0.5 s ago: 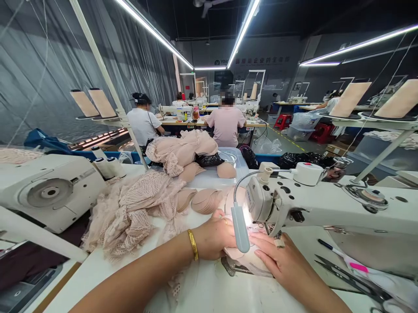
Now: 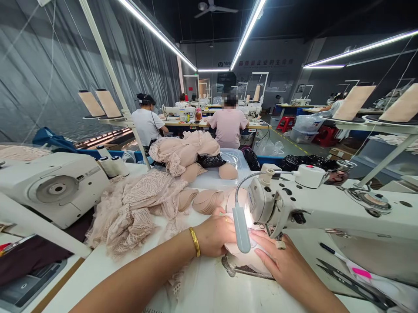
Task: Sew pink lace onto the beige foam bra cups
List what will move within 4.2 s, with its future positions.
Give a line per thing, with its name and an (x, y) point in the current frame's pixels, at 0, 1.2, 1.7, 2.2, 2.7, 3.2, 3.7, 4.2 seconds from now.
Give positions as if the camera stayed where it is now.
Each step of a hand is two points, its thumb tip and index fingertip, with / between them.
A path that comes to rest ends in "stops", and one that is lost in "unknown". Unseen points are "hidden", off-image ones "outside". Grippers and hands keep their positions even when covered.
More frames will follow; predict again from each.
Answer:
lace-covered beige bra cup: (247, 249) (248, 244) (250, 246) (246, 235) (239, 225) (240, 214) (229, 207) (214, 190)
left hand: (227, 245)/(234, 248) (228, 246)/(234, 247) (232, 248)/(234, 249) (237, 266)/(232, 263) (240, 255)/(234, 256) (238, 212)/(235, 214) (231, 194)/(227, 188) (207, 185)/(210, 182)
right hand: (260, 248)/(249, 234) (266, 245)/(262, 246) (266, 247)/(258, 243) (260, 265)/(255, 271) (257, 258)/(253, 263) (257, 250)/(250, 246) (257, 249)/(251, 246) (259, 248)/(255, 251)

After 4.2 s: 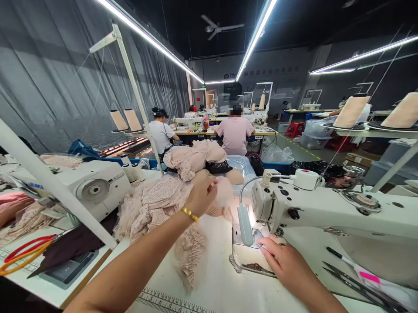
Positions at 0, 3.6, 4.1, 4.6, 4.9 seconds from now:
black thread snips: (355, 284) (355, 284) (329, 278) (316, 277) (248, 276)
pink lace piece: hidden hidden (181, 274) (194, 291) (202, 296)
right hand: (264, 247)/(260, 251) (303, 287)/(291, 279) (329, 278)/(325, 281) (319, 283)/(314, 280) (243, 276)/(250, 288)

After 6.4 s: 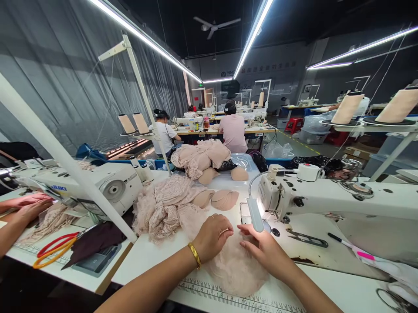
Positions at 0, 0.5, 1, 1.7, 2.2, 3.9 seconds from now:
pink lace piece: (238, 265) (239, 265) (241, 263) (234, 258) (248, 248) (258, 235)
beige foam bra cup: (225, 199) (225, 200) (227, 219) (237, 238) (250, 239) (258, 232)
left hand: (231, 231)/(231, 235) (220, 204)/(226, 190) (217, 215)/(217, 216) (226, 241)/(227, 242) (244, 244)/(246, 247) (258, 233)/(255, 230)
right hand: (243, 240)/(240, 234) (248, 230)/(251, 242) (250, 225)/(246, 238) (256, 244)/(250, 243) (261, 240)/(251, 243) (272, 236)/(262, 236)

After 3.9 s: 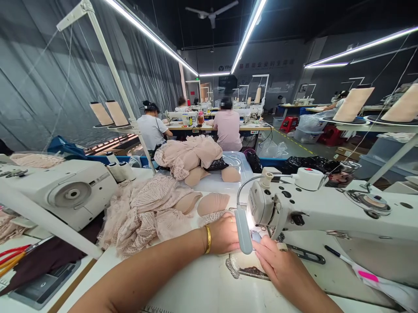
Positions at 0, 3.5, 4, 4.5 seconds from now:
pink lace piece: (246, 253) (231, 297) (241, 308) (261, 286)
beige foam bra cup: (247, 248) outside outside (257, 268)
left hand: (247, 247)/(243, 243) (235, 278)/(240, 267) outside (237, 299)/(243, 296)

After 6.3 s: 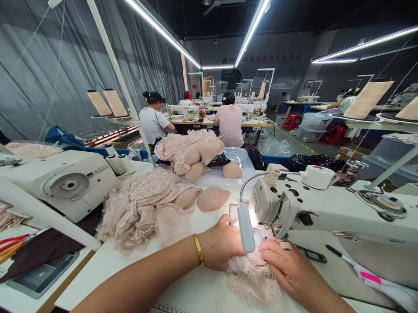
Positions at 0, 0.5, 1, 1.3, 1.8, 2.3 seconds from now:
pink lace piece: (252, 272) (252, 260) (253, 259) (248, 259) (248, 258) (248, 240)
beige foam bra cup: (252, 258) (252, 250) (253, 248) (249, 249) (248, 247) (248, 238)
left hand: (245, 264)/(239, 253) (229, 249)/(238, 249) (230, 250)/(242, 250) (227, 252)/(239, 253) (233, 254)/(241, 252) (243, 284)/(235, 252)
right hand: (272, 256)/(268, 269) (274, 247)/(270, 257) (272, 244)/(263, 240) (269, 255)/(257, 242) (267, 258)/(255, 247) (271, 247)/(257, 244)

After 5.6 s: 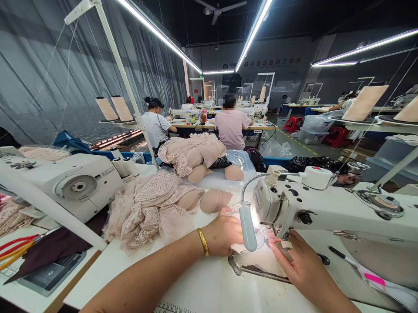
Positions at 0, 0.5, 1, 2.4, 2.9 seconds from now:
pink lace piece: (253, 241) (253, 243) (250, 236) (234, 217) (234, 217)
beige foam bra cup: (254, 244) (255, 246) (252, 237) (235, 220) (235, 220)
pink lace piece: (176, 224) (176, 224) (176, 224) (197, 295) (198, 312)
right hand: (274, 243)/(274, 250) (273, 249)/(274, 255) (263, 266)/(259, 273) unknown

